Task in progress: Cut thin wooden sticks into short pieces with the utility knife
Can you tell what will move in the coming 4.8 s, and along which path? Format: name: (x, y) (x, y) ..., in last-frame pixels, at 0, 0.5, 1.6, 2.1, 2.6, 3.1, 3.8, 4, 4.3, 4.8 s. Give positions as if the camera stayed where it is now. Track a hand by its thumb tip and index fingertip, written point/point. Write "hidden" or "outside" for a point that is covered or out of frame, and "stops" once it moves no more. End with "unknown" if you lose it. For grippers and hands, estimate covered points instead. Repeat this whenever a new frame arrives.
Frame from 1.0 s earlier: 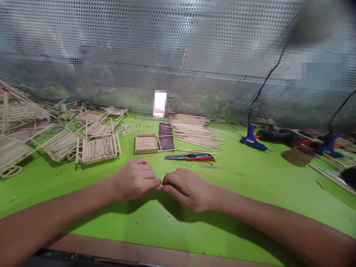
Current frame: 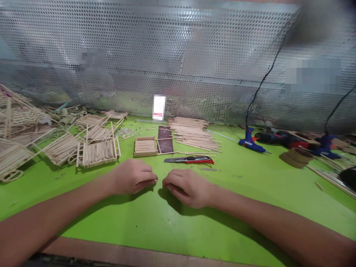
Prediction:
right hand: (169, 187)/(163, 188) (166, 184)/(166, 184) (173, 177)/(180, 183) (172, 178)/(180, 183) (175, 159)/(186, 171) (173, 165)/(185, 174) (176, 172)/(183, 180) (174, 170)/(180, 178) (173, 173)/(180, 179) (165, 170)/(173, 175)

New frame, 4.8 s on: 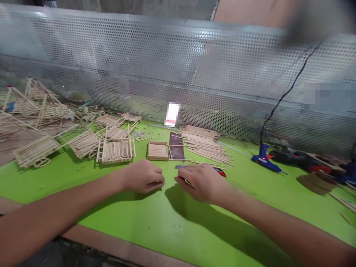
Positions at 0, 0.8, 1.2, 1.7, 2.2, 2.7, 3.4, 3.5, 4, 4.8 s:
red utility knife: (200, 169) (200, 169) (199, 168) (197, 170) (197, 183) (193, 191) (186, 195) stops
short wooden stick piece: (164, 183) (164, 184) (167, 193) (176, 192) (176, 192) (176, 192) (176, 196) (176, 196) (173, 197) (173, 196)
left hand: (163, 183)/(160, 186) (164, 183)/(166, 183) (168, 192)/(174, 192) (163, 180)/(169, 180) (163, 179)/(167, 179) (165, 183)/(166, 183) (174, 201)/(174, 197) (174, 200)/(174, 197) (170, 206)/(176, 192) (170, 195)/(163, 196)
right hand: (177, 177)/(184, 183) (159, 142)/(165, 146) (195, 170)/(196, 168) (196, 172)/(196, 170) (196, 183)/(194, 183) (191, 192)/(191, 192) (184, 196)/(188, 198) (183, 196)/(188, 197) (189, 199)/(185, 200) (191, 197)/(190, 201)

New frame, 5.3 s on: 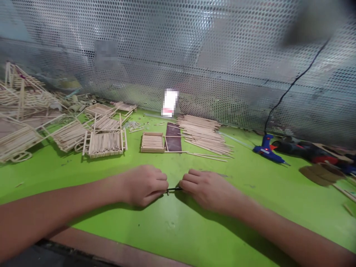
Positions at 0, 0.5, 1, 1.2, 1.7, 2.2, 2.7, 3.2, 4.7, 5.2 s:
red utility knife: (181, 188) (177, 188) (181, 186) (178, 187) (176, 187) (175, 188) (177, 187) (174, 187) (168, 186) (168, 186)
short wooden stick piece: (167, 192) (165, 191) (166, 190) (165, 189) (168, 189) (164, 188) (163, 190) (159, 190) (156, 187) (155, 188)
left hand: (162, 191)/(156, 195) (157, 191)/(151, 195) (160, 199)/(156, 187) (163, 197)/(167, 181) (165, 192)/(167, 184) (163, 191)/(164, 184) (164, 186)/(159, 185) (160, 185)/(153, 187) (156, 190)/(157, 184) (154, 191)/(158, 181)
right hand: (184, 190)/(184, 191) (183, 189)/(183, 193) (185, 188)/(184, 190) (182, 189)/(180, 190) (179, 190)/(179, 191) (181, 191)/(180, 192) (184, 191)/(182, 194) (180, 190)/(179, 194) (174, 190)/(171, 189) (174, 190)/(171, 189)

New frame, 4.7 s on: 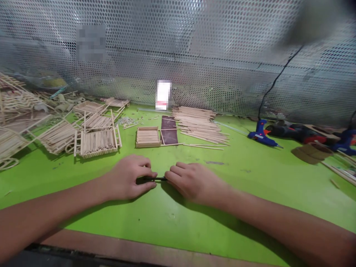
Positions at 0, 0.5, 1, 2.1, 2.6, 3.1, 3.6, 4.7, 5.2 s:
red utility knife: (167, 179) (167, 178) (167, 180) (167, 180) (167, 179) (167, 179) (160, 179) (161, 178) (164, 178)
left hand: (155, 184)/(156, 177) (153, 185)/(156, 175) (153, 184)/(155, 177) (156, 182)/(153, 178) (154, 183)/(157, 178) (153, 178)/(153, 178) (145, 176)/(143, 181) (153, 181)/(151, 181) (153, 179)/(151, 176)
right hand: (173, 182)/(170, 181) (173, 182)/(170, 181) (174, 182)/(170, 182) (175, 184)/(170, 183) (174, 182)/(169, 181) (175, 183)/(170, 183) (169, 180)/(164, 182) (165, 180)/(164, 179) (170, 181)/(166, 180)

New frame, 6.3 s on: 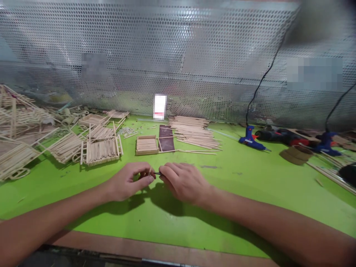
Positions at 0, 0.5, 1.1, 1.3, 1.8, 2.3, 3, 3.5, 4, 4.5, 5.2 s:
red utility knife: (163, 174) (163, 171) (176, 163) (178, 168) stops
short wooden stick piece: (153, 174) (151, 166) (152, 176) (155, 185) (156, 188) (155, 195) (158, 195) (158, 194) (160, 189) (138, 158) (115, 136)
left hand: (154, 176)/(150, 182) (152, 170)/(149, 182) (151, 179)/(151, 181) (155, 186)/(149, 190) (156, 189)/(151, 198) (156, 198)/(148, 208) (152, 206)/(161, 204) (152, 202)/(164, 201) (158, 192)/(156, 191) (135, 161)/(139, 164) (113, 139)/(108, 145)
right hand: (160, 176)/(159, 175) (163, 173)/(158, 172) (170, 162)/(170, 162) (157, 187)/(160, 188) (158, 190)/(162, 198) (156, 198)/(163, 204) (166, 199)/(169, 201) (167, 196)/(168, 199) (163, 192)/(167, 198) (163, 190)/(166, 192) (162, 188)/(167, 187)

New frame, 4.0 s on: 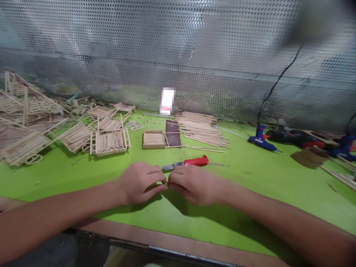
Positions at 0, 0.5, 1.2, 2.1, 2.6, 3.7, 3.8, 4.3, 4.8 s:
short wooden stick piece: (167, 183) (146, 151) (123, 129) hidden hidden hidden hidden hidden hidden
left hand: (166, 186)/(163, 184) (143, 154)/(147, 157) (121, 132)/(116, 138) (136, 150)/(134, 157) (159, 183)/(163, 188) (160, 167)/(164, 168) (158, 164)/(162, 165) (156, 160)/(159, 161) (155, 157)/(157, 159)
right hand: (170, 186)/(173, 192) (169, 184)/(173, 187) (169, 182)/(173, 182) (170, 164)/(175, 168) (150, 117)/(153, 121) (202, 147)/(201, 149) (203, 146)/(203, 148) (204, 146)/(200, 145) (201, 147)/(196, 146)

